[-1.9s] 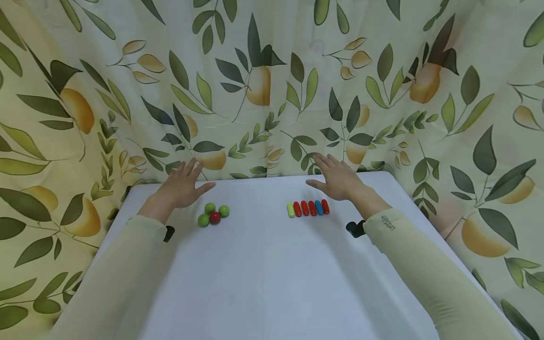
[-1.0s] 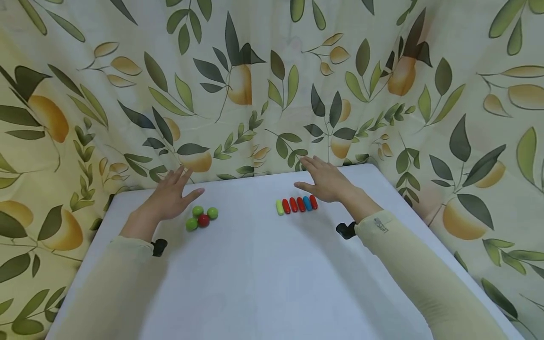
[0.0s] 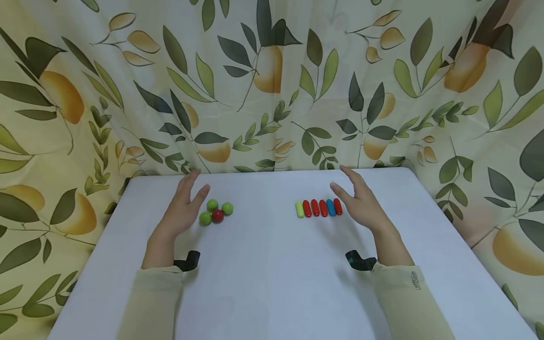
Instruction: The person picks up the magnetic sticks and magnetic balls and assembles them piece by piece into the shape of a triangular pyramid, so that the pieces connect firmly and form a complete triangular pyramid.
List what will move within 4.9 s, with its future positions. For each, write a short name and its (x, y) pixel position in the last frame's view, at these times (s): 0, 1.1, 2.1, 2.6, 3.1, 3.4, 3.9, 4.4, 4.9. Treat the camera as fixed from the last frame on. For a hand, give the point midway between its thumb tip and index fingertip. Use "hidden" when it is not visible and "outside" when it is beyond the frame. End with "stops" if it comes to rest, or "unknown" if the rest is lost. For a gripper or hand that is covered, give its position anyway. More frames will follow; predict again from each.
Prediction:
red magnetic ball: (218, 216) (218, 216) (218, 216) (218, 214) (216, 213) (218, 211) (220, 206) (241, 206) (256, 213)
red magnetic stick: (337, 207) (337, 207) (337, 207) (337, 205) (338, 205) (338, 205) (339, 202) (335, 198) (324, 196)
left hand: (214, 177) (225, 195) (229, 213) (228, 214) (227, 211) (228, 210) (233, 207) (252, 207) (266, 213)

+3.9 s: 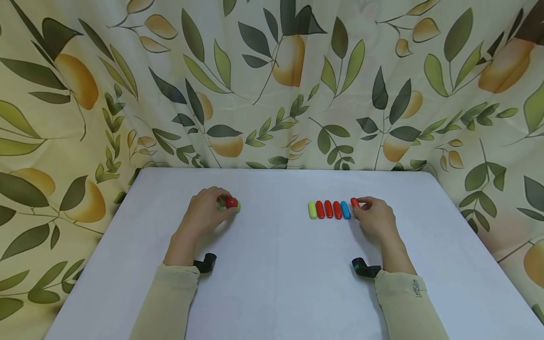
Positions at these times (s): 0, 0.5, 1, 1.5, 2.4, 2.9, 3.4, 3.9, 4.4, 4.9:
red magnetic ball: (231, 202) (253, 204) (268, 211) (272, 214) (277, 218) stops
red magnetic stick: (355, 205) (352, 201) (340, 198) (319, 202) (297, 216) (294, 219) (292, 220) (292, 217) (291, 215) (289, 212)
left hand: (244, 204) (265, 205) (279, 212) (282, 214) (287, 218) (287, 220) stops
right hand: (365, 204) (361, 200) (348, 197) (327, 201) (305, 218) (302, 221) (301, 221) (305, 214) (340, 197) (353, 199)

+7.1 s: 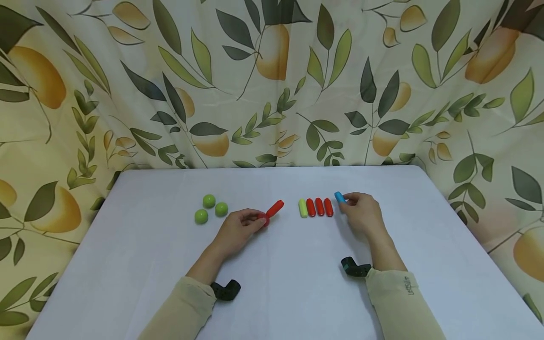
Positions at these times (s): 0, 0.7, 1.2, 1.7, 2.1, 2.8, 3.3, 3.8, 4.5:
blue magnetic stick: (340, 198) (327, 196) (317, 200) (306, 206) (294, 213) (280, 224) (280, 223) (281, 227) (282, 228)
right hand: (351, 200) (337, 198) (326, 202) (315, 207) (302, 215) (290, 225) (290, 226) (305, 212) (338, 201)

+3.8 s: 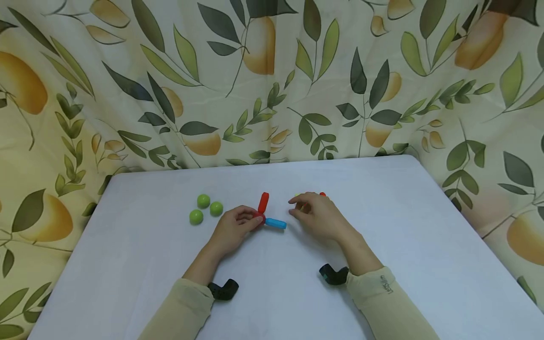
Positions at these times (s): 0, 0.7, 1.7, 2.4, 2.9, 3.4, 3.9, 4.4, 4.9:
red magnetic ball: (260, 219) (259, 221) (258, 217) (257, 217) (264, 223) (267, 224) (274, 215) stops
red magnetic stick: (264, 203) (263, 204) (248, 204) (241, 215) (246, 221) (253, 226) (259, 223) stops
blue magnetic stick: (275, 224) (276, 225) (272, 209) (263, 203) (266, 209) (259, 210) (266, 201) stops
left hand: (271, 217) (271, 218) (266, 214) (268, 215) (273, 220) (274, 224) (266, 210) (231, 196) (226, 203)
right hand: (299, 207) (332, 195) (332, 195) (311, 200) (278, 221) (274, 226) (280, 216) stops

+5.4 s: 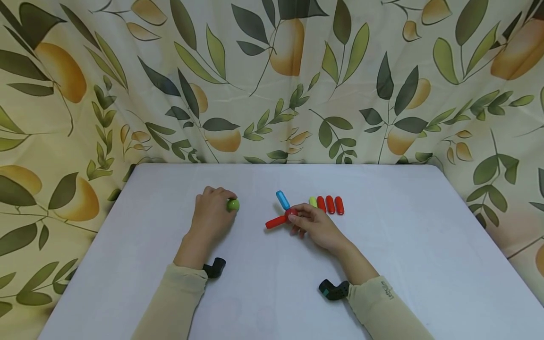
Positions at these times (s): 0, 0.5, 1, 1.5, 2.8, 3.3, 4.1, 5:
red magnetic ball: (291, 214) (290, 214) (295, 211) (294, 212) (295, 211) (294, 214) (291, 220) (281, 237)
blue magnetic stick: (283, 200) (283, 200) (290, 195) (291, 195) (293, 195) (292, 197) (291, 203) (287, 220)
green magnetic ball: (233, 205) (238, 206) (249, 205) (258, 208) stops
left hand: (245, 204) (250, 205) (262, 204) (270, 209) stops
right hand: (297, 215) (298, 215) (302, 211) (302, 211) (302, 210) (301, 212) (297, 222) (294, 234)

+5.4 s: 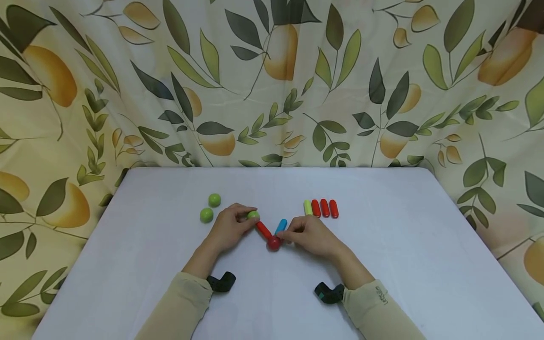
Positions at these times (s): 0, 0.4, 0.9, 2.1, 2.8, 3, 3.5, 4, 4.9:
red magnetic ball: (274, 244) (269, 246) (261, 249) (259, 254) (259, 255) (259, 255) (259, 258) (260, 258) (260, 250)
blue magnetic stick: (280, 228) (279, 233) (276, 238) (275, 244) (276, 246) (276, 247) (277, 250) (277, 250) (276, 241)
red magnetic stick: (333, 209) (333, 207) (333, 204) (339, 200) (312, 201) (299, 207) (279, 227) (277, 229) (273, 223)
right hand: (291, 237) (313, 211) (341, 202) (348, 201) (322, 203) (311, 210) (288, 229) (286, 230) (293, 221)

